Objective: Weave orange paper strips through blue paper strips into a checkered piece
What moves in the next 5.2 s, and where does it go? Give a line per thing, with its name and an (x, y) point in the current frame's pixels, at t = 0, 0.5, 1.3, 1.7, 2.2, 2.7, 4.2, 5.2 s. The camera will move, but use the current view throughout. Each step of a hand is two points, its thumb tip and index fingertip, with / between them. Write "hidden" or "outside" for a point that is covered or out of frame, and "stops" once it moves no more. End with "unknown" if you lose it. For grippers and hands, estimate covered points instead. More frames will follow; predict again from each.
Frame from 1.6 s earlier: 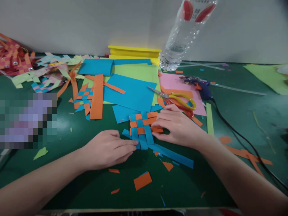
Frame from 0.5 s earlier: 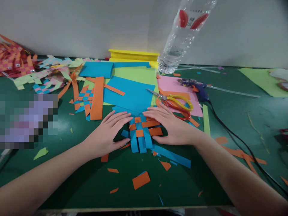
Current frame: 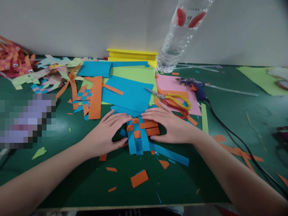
left hand: (126, 136)/(132, 120) (128, 140)/(132, 121) (126, 140)/(132, 128) (126, 140)/(132, 128) (124, 135)/(132, 125) (122, 128)/(128, 120) (123, 136)/(129, 137) (127, 140)/(138, 135)
right hand: (151, 139)/(141, 119) (149, 139)/(140, 121) (148, 139)/(140, 124) (148, 138)/(140, 126) (147, 130)/(140, 126) (142, 137)/(137, 131) (143, 136)/(138, 131) (149, 128)/(143, 130)

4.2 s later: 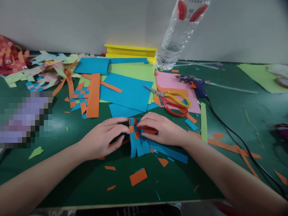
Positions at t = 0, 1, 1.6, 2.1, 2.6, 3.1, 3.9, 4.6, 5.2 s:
blue and orange woven paper piece: (138, 134) (141, 131) (137, 119) (136, 125) (136, 129) stops
left hand: (122, 135)/(128, 135) (126, 139)/(137, 133) (122, 129)/(132, 126) (119, 129)/(127, 127) (129, 143)/(129, 121) (129, 140)/(130, 120) (129, 141)/(132, 123) (126, 135)/(130, 133) (126, 137)/(132, 132)
right hand: (142, 135)/(137, 129) (149, 126)/(143, 129) (145, 125)/(143, 115) (145, 124)/(144, 114) (147, 123)/(146, 111) (152, 130)/(147, 129) (143, 131)/(146, 134) (141, 136)/(147, 137) (141, 136)/(146, 138)

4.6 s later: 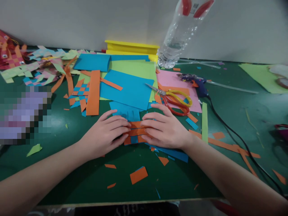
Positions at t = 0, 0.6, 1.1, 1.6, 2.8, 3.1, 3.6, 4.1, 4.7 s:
left hand: (126, 134)/(131, 132) (127, 135)/(132, 131) (127, 135)/(131, 131) (127, 137)/(130, 131) (126, 136)/(124, 133) (127, 142)/(129, 137) (122, 132)/(118, 141) (120, 122)/(117, 109) (117, 123)/(121, 122)
right hand: (142, 135)/(148, 136) (142, 134)/(147, 137) (143, 135)/(147, 137) (142, 139)/(143, 137) (141, 137)/(134, 120) (141, 138)/(134, 117) stops

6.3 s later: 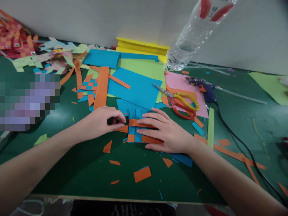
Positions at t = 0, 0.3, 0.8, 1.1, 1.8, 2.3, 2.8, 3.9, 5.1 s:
left hand: (124, 124)/(124, 125) (126, 125)/(123, 127) (126, 132)/(124, 129) (125, 130)/(124, 129) (124, 128)/(124, 130) (124, 128)/(126, 129) (124, 133)/(121, 134) (125, 139)/(123, 136) (125, 140)/(123, 137)

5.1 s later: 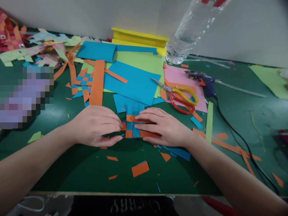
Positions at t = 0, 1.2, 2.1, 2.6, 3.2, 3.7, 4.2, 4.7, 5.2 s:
blue and orange woven paper piece: (135, 122) (134, 123) (136, 123) (137, 123) (138, 123) (139, 123) stops
left hand: (122, 136)/(121, 132) (124, 133)/(123, 129) (127, 137)/(132, 132) (127, 138)/(132, 134) (128, 138)/(133, 134) (128, 140)/(136, 133) (124, 126)/(136, 125) (126, 132)/(137, 129) (128, 134)/(137, 128)
right hand: (144, 139)/(136, 128) (144, 138)/(138, 127) (144, 138)/(140, 129) (145, 135)/(142, 127) (146, 128)/(147, 130) (147, 128)/(148, 131) (147, 127)/(148, 131) (147, 128)/(148, 132) (147, 128)/(147, 129)

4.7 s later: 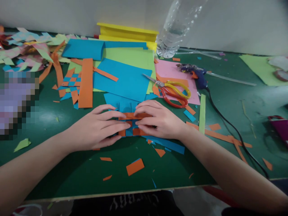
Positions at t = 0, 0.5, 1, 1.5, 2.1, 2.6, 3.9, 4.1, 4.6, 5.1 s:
left hand: (118, 131)/(129, 127) (120, 133)/(129, 126) (120, 131)/(129, 126) (119, 131)/(129, 126) (120, 133)/(129, 128) (120, 135)/(129, 128) (116, 129)/(114, 125) (116, 129)/(114, 126) (117, 126)/(112, 125) (119, 127)/(114, 126)
right hand: (139, 125)/(141, 129) (139, 125)/(139, 127) (138, 125)/(135, 120) (136, 136)/(135, 120) stops

